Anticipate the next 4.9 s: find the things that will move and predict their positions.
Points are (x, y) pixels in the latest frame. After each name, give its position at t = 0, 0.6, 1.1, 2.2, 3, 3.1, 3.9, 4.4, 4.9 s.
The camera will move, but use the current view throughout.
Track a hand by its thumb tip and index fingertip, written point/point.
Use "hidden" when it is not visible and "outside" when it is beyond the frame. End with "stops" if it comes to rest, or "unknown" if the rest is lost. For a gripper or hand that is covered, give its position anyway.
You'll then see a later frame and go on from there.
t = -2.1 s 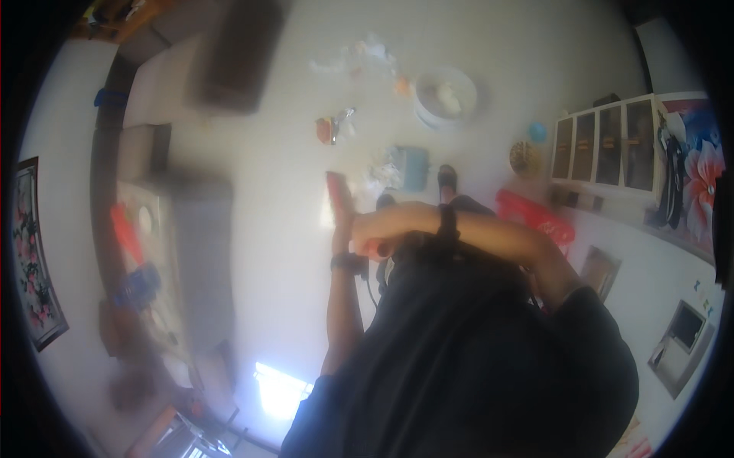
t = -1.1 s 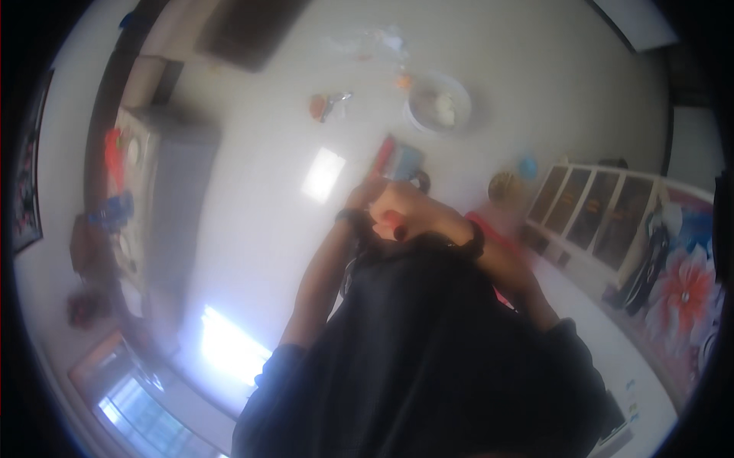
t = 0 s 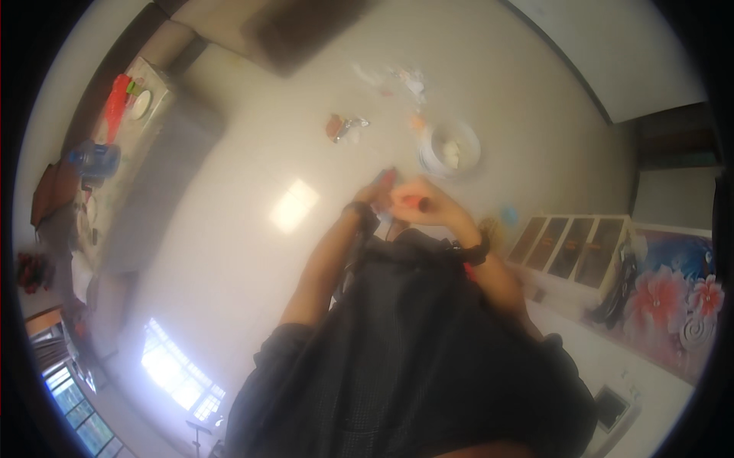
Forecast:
red long-handled broom: (387, 183) (375, 160) (299, 157) (275, 67) (280, 29) (278, 19) (286, 23) (263, 43) (263, 43)
left hand: (393, 180)/(397, 180) (376, 173)/(379, 157) (300, 178)/(303, 154) (264, 77)/(267, 68) (276, 22)/(282, 20) (270, 9)/(277, 8) (288, 36)/(297, 31) (359, 87)/(364, 95) (388, 108)/(389, 118)
right hand: (396, 207)/(410, 205) (359, 197)/(375, 190) (239, 201)/(255, 187) (219, 32)/(225, 29) outside outside (314, 20)/(318, 20) (375, 103)/(375, 104) (375, 151)/(380, 150)

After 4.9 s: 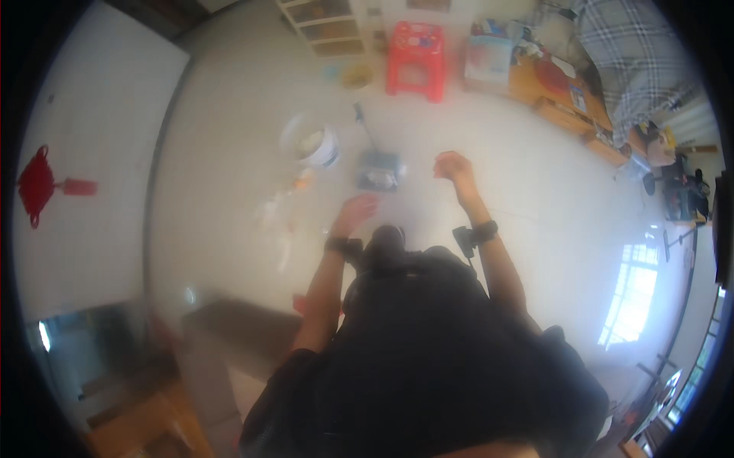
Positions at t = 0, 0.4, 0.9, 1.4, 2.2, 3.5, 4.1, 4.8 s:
blue long-handled dustpan: (377, 168) (377, 168) (368, 138) (479, 14) (674, 86) outside outside outside
bunch of crumpled white tissues: (381, 179) (381, 179) (420, 136) (455, 101) (557, 172) (321, 101) (322, 101) hidden
left hand: (365, 195)/(372, 190) (362, 197)/(368, 193) (392, 176)/(381, 173) (478, 105)/(453, 128) (516, 111)/(500, 123) (342, 56)/(340, 60) (341, 46)/(342, 50) (335, 45)/(330, 48)
right hand: (445, 158)/(438, 154) (421, 169)/(412, 158) (387, 170)/(375, 164) (472, 86)/(462, 88) (583, 38)/(562, 15) outside outside outside

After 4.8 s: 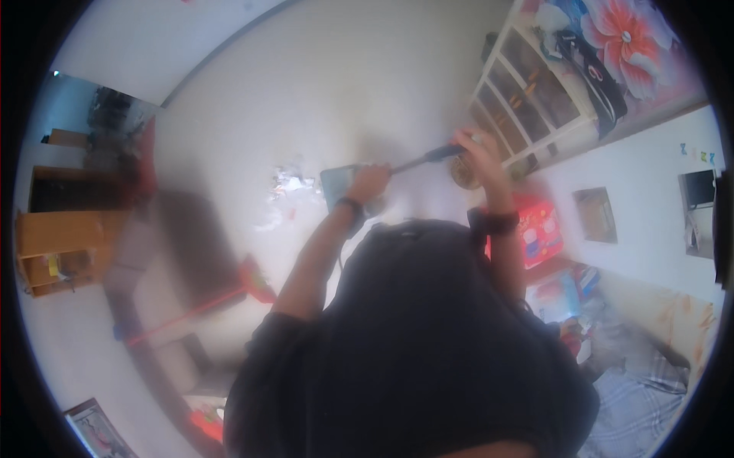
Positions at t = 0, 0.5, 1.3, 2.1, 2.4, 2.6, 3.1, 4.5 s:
blue long-handled dustpan: (344, 185) (339, 192) (338, 196) (361, 257) (376, 270) (385, 279) (410, 287) (348, 301)
left hand: (390, 173)/(387, 170) (394, 174)/(396, 167) (403, 178)/(405, 166) (395, 264)/(391, 261) (401, 297)/(398, 294) (411, 316)/(407, 311) (433, 357)/(430, 350) (350, 388)/(349, 376)
right hand: (459, 132)/(454, 132) (474, 133)/(470, 143) (490, 133)/(490, 140) (414, 282)/(422, 268) (411, 343)/(415, 333) (399, 375)/(405, 364) (418, 398)/(424, 390) (346, 409)/(350, 404)

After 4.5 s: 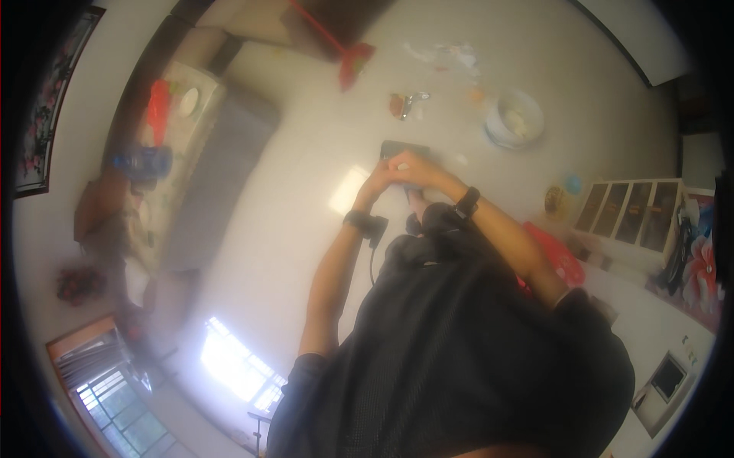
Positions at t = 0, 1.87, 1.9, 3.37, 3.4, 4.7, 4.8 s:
red long-handled broom: (327, 37) (327, 37) (327, 37) (349, 46) (349, 42) (402, 70) (408, 70)
left hand: (407, 169)/(412, 162) (257, 125)/(265, 128) (257, 124)/(265, 126) outside outside (309, 40)/(306, 34) (320, 30)/(313, 27)
right hand: (392, 172)/(399, 175) (282, 57)/(282, 59) (280, 56)/(280, 59) outside outside (343, 39)/(347, 42) (345, 39)/(348, 42)

